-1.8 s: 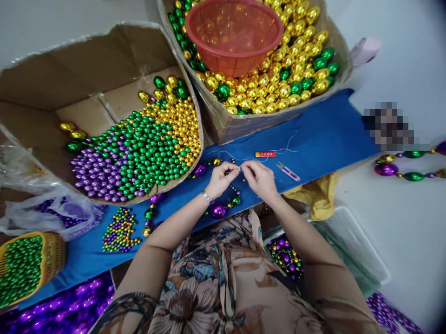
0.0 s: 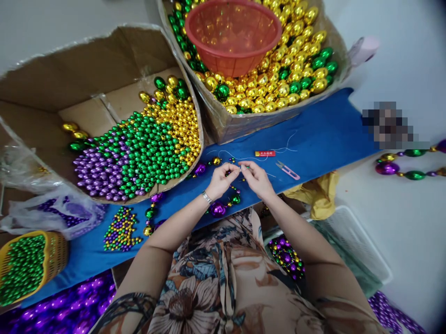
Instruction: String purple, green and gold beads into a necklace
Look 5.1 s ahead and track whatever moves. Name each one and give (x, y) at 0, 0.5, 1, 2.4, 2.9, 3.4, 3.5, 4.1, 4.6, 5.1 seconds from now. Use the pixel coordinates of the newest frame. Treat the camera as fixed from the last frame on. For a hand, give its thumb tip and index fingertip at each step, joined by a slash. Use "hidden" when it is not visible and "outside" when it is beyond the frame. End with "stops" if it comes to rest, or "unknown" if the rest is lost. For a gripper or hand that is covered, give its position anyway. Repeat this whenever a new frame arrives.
red lighter: (265, 154) (265, 154) (265, 154) (265, 154) (263, 154) (278, 164) (276, 166) (250, 173) stops
right hand: (241, 167)/(238, 166) (241, 169)/(239, 166) (241, 170)/(238, 168) (265, 167)/(261, 164) (264, 156)/(267, 152) (277, 168)/(278, 165) (272, 170)/(271, 166) (250, 167)/(250, 178) (247, 167)/(249, 178) (247, 168)/(247, 174)

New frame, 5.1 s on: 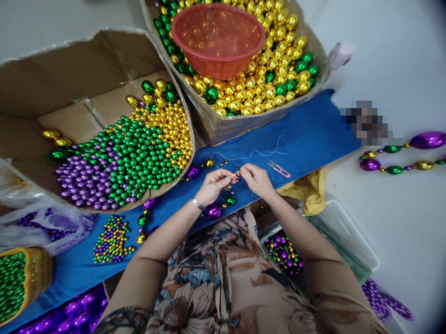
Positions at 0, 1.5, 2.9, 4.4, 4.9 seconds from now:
red lighter: (240, 173) hidden (262, 163) stops
piece of white thread: (221, 155) (221, 155) (247, 135) (277, 142) (272, 144)
left hand: (234, 178)/(233, 177) (227, 178)/(229, 179) (220, 159)/(218, 159) (216, 168)/(217, 162) (220, 183)/(223, 181)
right hand: (240, 169)/(240, 175) (250, 157)/(249, 155) (256, 130)/(250, 132) (284, 128)/(283, 127) (251, 175)/(251, 175)

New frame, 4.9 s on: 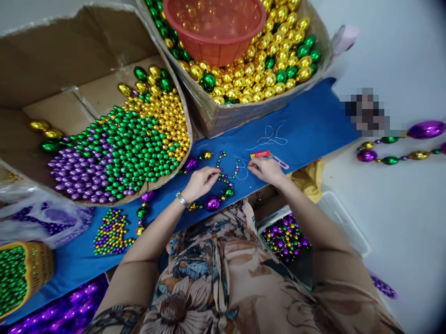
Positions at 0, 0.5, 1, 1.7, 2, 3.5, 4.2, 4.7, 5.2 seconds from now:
left hand: (218, 175)/(221, 173) (220, 178)/(223, 177) (213, 173)/(215, 171) (210, 169)/(212, 168) (213, 170)/(214, 169) (217, 165)/(219, 164) (253, 129)/(254, 137) (256, 110)/(258, 121) (234, 151)/(242, 158)
right hand: (250, 167)/(250, 167) (244, 168)/(246, 164) (247, 161)/(248, 160) (246, 162)/(248, 161) (245, 163)/(249, 162) (282, 122)/(284, 111) (266, 126)/(262, 106) (236, 158)/(232, 160) (258, 145)/(252, 151)

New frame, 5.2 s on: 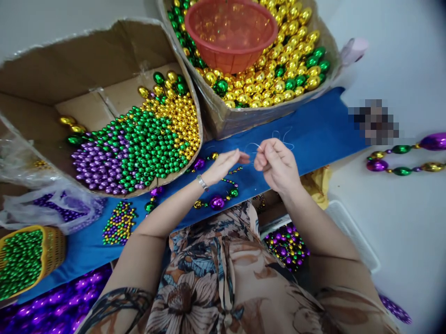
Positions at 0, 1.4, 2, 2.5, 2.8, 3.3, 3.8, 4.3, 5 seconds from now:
left hand: (243, 151)/(250, 158) (240, 174)/(240, 173) (242, 176)/(241, 176) (241, 176)/(236, 180) (233, 176)/(232, 179) (233, 177)/(231, 179) (230, 176)/(229, 176) (222, 184)/(224, 183) (234, 172)/(233, 171)
right hand: (268, 144)/(260, 151) (256, 164)/(254, 164) (244, 175)/(246, 165) (245, 173)/(245, 171) (246, 171)/(246, 170) (243, 165)/(242, 164) (245, 152)/(246, 150) (250, 147)/(250, 146) (252, 151)/(249, 145)

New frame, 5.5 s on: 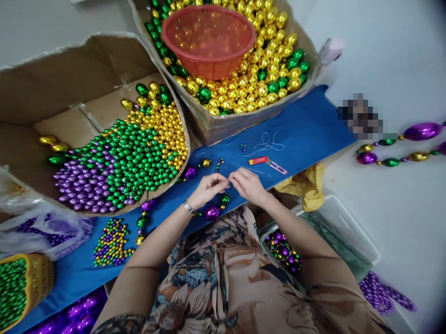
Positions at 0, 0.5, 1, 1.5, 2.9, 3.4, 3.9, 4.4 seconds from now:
pink thread snips: (277, 167) (277, 167) (276, 166) (275, 165) (232, 184) (255, 181) (273, 162) (284, 157)
left hand: (230, 183)/(227, 184) (230, 185)/(227, 186) (224, 178)/(222, 179) (224, 180)/(222, 182) (229, 178)/(226, 181) (229, 173)/(226, 174) (251, 171)/(250, 172) (259, 183)/(262, 179)
right hand: (231, 179)/(228, 181) (236, 179)/(233, 181) (267, 165)/(266, 165) (274, 167)/(276, 164) (234, 187)/(229, 183) (244, 183)/(245, 176) (266, 162)/(266, 164) (287, 158)/(290, 157)

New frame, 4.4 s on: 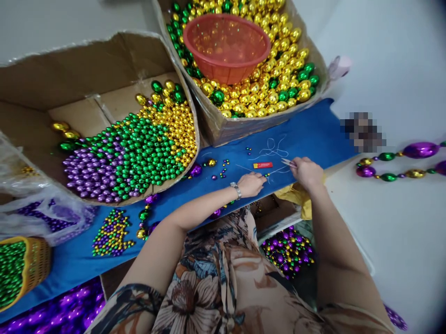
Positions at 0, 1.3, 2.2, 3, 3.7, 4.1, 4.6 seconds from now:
pink thread snips: (289, 163) (278, 161) (283, 166) (283, 166) (283, 166) (283, 166) hidden
left hand: (262, 187)/(265, 183) (230, 177)/(233, 177) (212, 183)/(214, 181) (210, 185)/(213, 184) (211, 173)/(210, 175) stops
right hand: (291, 164)/(293, 164) (278, 162)/(278, 157) (212, 169)/(211, 156) (209, 166)/(210, 165) (213, 171)/(211, 171) (243, 178)/(239, 179) (262, 156)/(258, 155)

